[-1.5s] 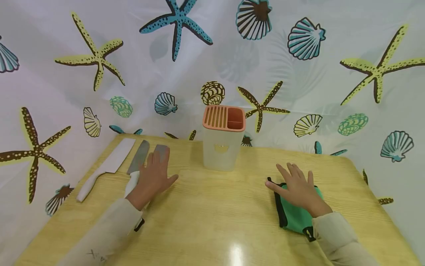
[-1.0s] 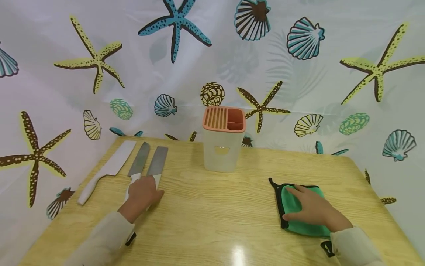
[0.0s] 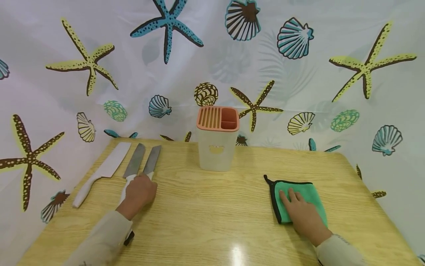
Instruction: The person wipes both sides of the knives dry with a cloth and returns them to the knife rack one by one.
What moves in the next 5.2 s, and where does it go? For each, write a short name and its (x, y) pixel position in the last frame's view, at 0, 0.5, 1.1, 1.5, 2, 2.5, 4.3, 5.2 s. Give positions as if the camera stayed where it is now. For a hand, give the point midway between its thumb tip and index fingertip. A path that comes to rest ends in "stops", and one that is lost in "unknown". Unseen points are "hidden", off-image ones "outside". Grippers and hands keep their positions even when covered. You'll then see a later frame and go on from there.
white-handled knife with narrow rectangular blade: (149, 166) (144, 162) (145, 155) (153, 151) (178, 161) (188, 169) (242, 142) (231, 194)
green cloth with black trim: (297, 202) (293, 196) (299, 189) (296, 180) (289, 174) (276, 171) (229, 180) (247, 158)
left hand: (151, 180) (150, 175) (154, 169) (165, 165) (183, 177) (201, 193) (227, 208) (232, 215)
right hand: (284, 199) (287, 196) (301, 185) (300, 170) (297, 163) (283, 161) (229, 185) (244, 164)

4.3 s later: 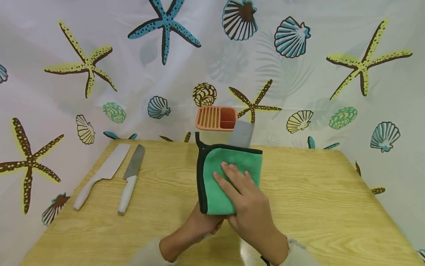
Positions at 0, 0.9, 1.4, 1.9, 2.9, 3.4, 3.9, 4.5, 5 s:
white-handled knife with narrow rectangular blade: (239, 142) (226, 195) (233, 168) (239, 142) hidden hidden (243, 183) (246, 133) (247, 137)
green cloth with black trim: (228, 179) (246, 158) (221, 195) (229, 179) (220, 193) (230, 178) (254, 140) (236, 170) (227, 195)
right hand: (229, 184) (243, 163) (226, 203) (232, 187) (228, 195) (235, 185) (256, 150) (238, 180) (235, 201)

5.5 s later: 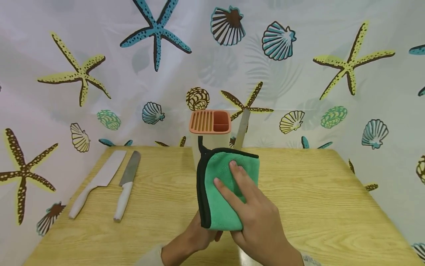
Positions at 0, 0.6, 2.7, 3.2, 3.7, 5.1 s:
white-handled knife with narrow rectangular blade: (239, 142) (230, 183) (244, 178) (237, 144) (235, 136) hidden
green cloth with black trim: (226, 188) (241, 142) (269, 137) (231, 184) (228, 176) (223, 179)
left hand: (224, 210) (233, 197) (240, 204) (229, 207) (228, 208) unknown
right hand: (229, 194) (239, 152) (264, 145) (229, 191) (226, 184) (223, 185)

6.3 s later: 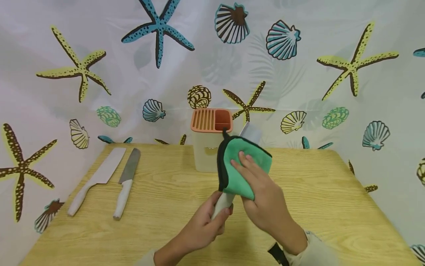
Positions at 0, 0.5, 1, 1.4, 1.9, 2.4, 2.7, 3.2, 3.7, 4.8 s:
white-handled knife with narrow rectangular blade: (249, 135) (245, 157) (240, 181) (237, 201) (230, 137) (221, 151) (230, 153) (241, 176) (243, 136) (224, 158)
green cloth with black trim: (242, 166) (212, 209) (219, 202) (247, 159) (231, 172) (219, 210) (225, 199) (259, 140) (242, 173) (277, 175)
right hand: (239, 171) (221, 214) (225, 204) (248, 164) (234, 173) (225, 211) (227, 198) (258, 149) (247, 176) (283, 167)

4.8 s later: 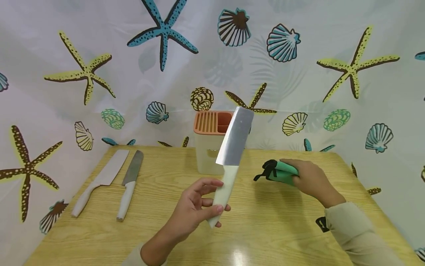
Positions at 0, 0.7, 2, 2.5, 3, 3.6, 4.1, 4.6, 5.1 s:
white-handled knife with narrow rectangular blade: (230, 157) (216, 145) (199, 144) (195, 142) (196, 145) (192, 142) (191, 140) (194, 135) (192, 120)
green cloth with black trim: (280, 172) (288, 189) (285, 203) stops
left hand: (225, 191) (217, 181) (198, 168) (191, 161) (190, 159) (185, 158) (186, 156) (190, 148) (191, 121)
right hand: (285, 165) (278, 194) (233, 137) stops

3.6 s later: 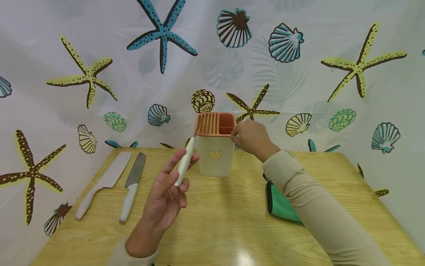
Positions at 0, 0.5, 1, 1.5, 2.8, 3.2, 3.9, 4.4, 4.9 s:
white-handled knife with narrow rectangular blade: (191, 143) (191, 141) (193, 137) (190, 121) (196, 106) (196, 110) (198, 115) (198, 119) (197, 118)
left hand: (184, 160) (184, 158) (189, 150) (189, 123) (200, 86) (200, 92) (201, 102) (202, 108) (201, 112)

